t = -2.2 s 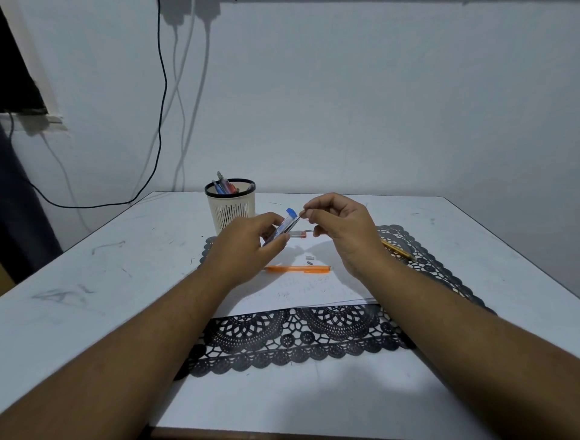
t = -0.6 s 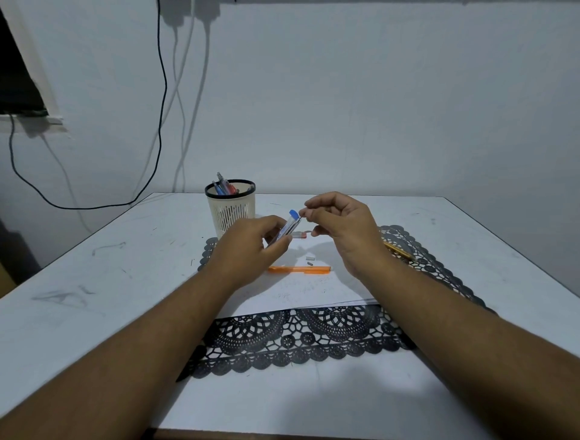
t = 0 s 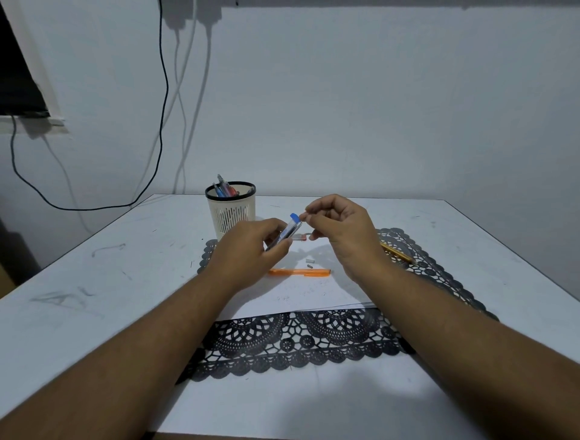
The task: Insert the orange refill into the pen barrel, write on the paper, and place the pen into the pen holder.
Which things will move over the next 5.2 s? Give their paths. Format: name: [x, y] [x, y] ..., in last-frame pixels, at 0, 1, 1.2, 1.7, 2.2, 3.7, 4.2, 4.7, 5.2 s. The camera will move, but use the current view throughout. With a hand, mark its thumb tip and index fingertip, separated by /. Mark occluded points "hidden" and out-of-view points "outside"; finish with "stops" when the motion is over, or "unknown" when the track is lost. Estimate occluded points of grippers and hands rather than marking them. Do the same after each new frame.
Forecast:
clear lead case with blue cap: [288, 230] [287, 229] [283, 227] [294, 216] [290, 233] hidden hidden hidden hidden
orange mechanical pencil: [295, 272] [295, 272] [295, 272] [295, 272] [295, 272] [303, 235] [303, 234] [303, 233] [299, 226]
thin pencil lead: [301, 220] [310, 210] hidden hidden hidden hidden hidden hidden hidden
left hand: [290, 237]/[291, 232] [291, 238]/[292, 211] [287, 233]/[284, 209] [294, 219]/[301, 205] [294, 233]/[289, 239] [303, 232]/[306, 238] [303, 232]/[306, 238] [303, 231]/[305, 237] [299, 227]/[301, 233]
right hand: [308, 217]/[309, 213] [324, 197]/[327, 198] [338, 198]/[338, 201] [347, 210]/[347, 210] [348, 212]/[347, 211] [342, 199]/[342, 200] [337, 201]/[337, 202] [337, 200]/[341, 200] [322, 216]/[314, 216]

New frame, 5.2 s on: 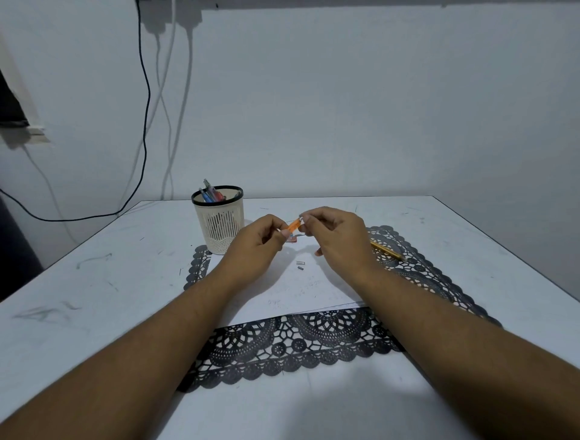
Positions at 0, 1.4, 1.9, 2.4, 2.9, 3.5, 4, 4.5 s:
orange mechanical pencil: [288, 229] [285, 234] [288, 237] [289, 237] [282, 239] [285, 242] [289, 242] [291, 238]
small dark pencil eraser plug: [300, 268] hidden [303, 232] [302, 232] [297, 230] hidden hidden hidden
small gray pencil cap: [301, 263] [301, 263] [301, 263] [301, 263] [301, 250] [301, 235] [303, 232] hidden
left hand: [287, 229]/[290, 236] [282, 234]/[284, 239] [286, 236]/[287, 242] [287, 236]/[288, 241] [282, 237]/[282, 242] [281, 241]/[283, 244] [286, 240]/[288, 242] [291, 239]/[297, 235]
right hand: [310, 217]/[302, 218] [306, 243]/[303, 240] [304, 228]/[304, 226] [305, 226]/[304, 229] [301, 253]/[299, 251] [305, 236]/[302, 238] [306, 227]/[301, 231] [300, 229]/[294, 231]

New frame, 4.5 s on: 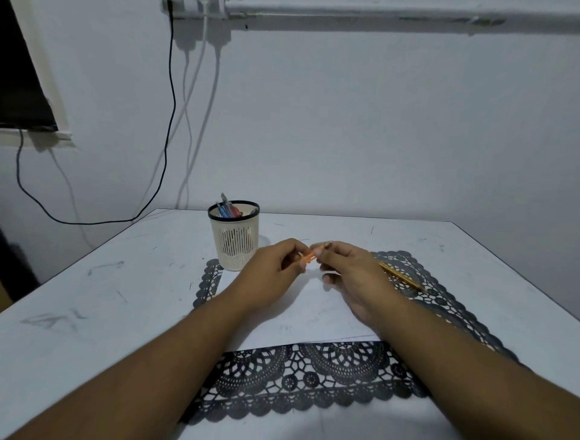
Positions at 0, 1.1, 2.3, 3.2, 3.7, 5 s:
orange mechanical pencil: [305, 259] [341, 250] stops
left hand: [306, 261]/[312, 257] [315, 280]/[310, 283] stops
right hand: [316, 252]/[310, 253] [372, 220]/[367, 238] stops

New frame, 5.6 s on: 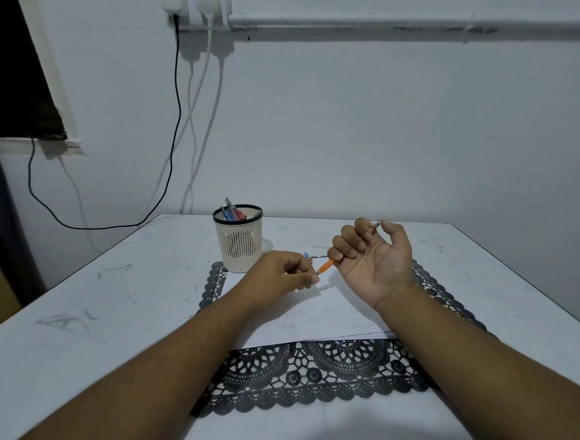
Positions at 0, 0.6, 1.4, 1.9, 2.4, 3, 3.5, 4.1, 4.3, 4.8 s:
orange mechanical pencil: [345, 251] [348, 250] [349, 250] [347, 240] [342, 254] [319, 258] [300, 267] stops
small gray pencil cap: [377, 224] [381, 226] [379, 224] [382, 223] [370, 236] [345, 240] [322, 239] stops
left hand: [317, 279]/[316, 280] [313, 277]/[315, 279] [314, 278]/[316, 284] [291, 261]/[292, 272] [260, 276]/[266, 277] [258, 277]/[264, 281] [257, 276]/[267, 277] [259, 280]/[268, 281] stops
right hand: [377, 222]/[370, 240] [378, 224]/[373, 241] [368, 222]/[361, 227] [341, 236]/[337, 239] [311, 273]/[310, 270] [290, 283]/[290, 275] [278, 296]/[278, 291] [276, 301]/[278, 296] [280, 299]/[282, 292] [280, 300]/[282, 294]

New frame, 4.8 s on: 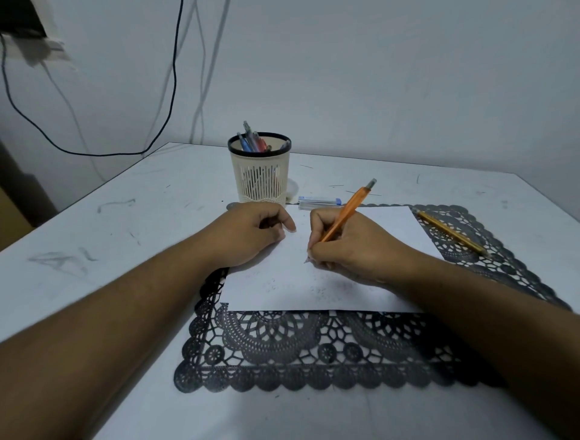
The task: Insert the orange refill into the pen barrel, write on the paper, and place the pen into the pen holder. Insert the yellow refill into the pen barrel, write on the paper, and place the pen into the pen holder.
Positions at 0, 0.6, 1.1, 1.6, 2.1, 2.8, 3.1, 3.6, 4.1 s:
orange mechanical pencil: [341, 220] [342, 219] [340, 224] [345, 220] [345, 220] [357, 206] [397, 173] [365, 108] [280, 123]
small gray pencil cap: [372, 183] [372, 180] [371, 187] [377, 180] [374, 180] [390, 168] [443, 152] [410, 77] hidden
left hand: [283, 227]/[294, 231] [283, 228]/[294, 231] [284, 228]/[294, 231] [285, 227]/[294, 231] [285, 227]/[294, 231] [283, 228]/[293, 230] [284, 214]/[297, 218] [281, 168]/[218, 111] [281, 191]/[237, 135]
right hand: [310, 255]/[315, 249] [315, 253]/[322, 248] [309, 259]/[313, 255] [313, 253]/[322, 248] [315, 254]/[324, 249] [320, 241]/[330, 235] [365, 185]/[359, 190] [358, 104]/[354, 110] [279, 116]/[277, 94]

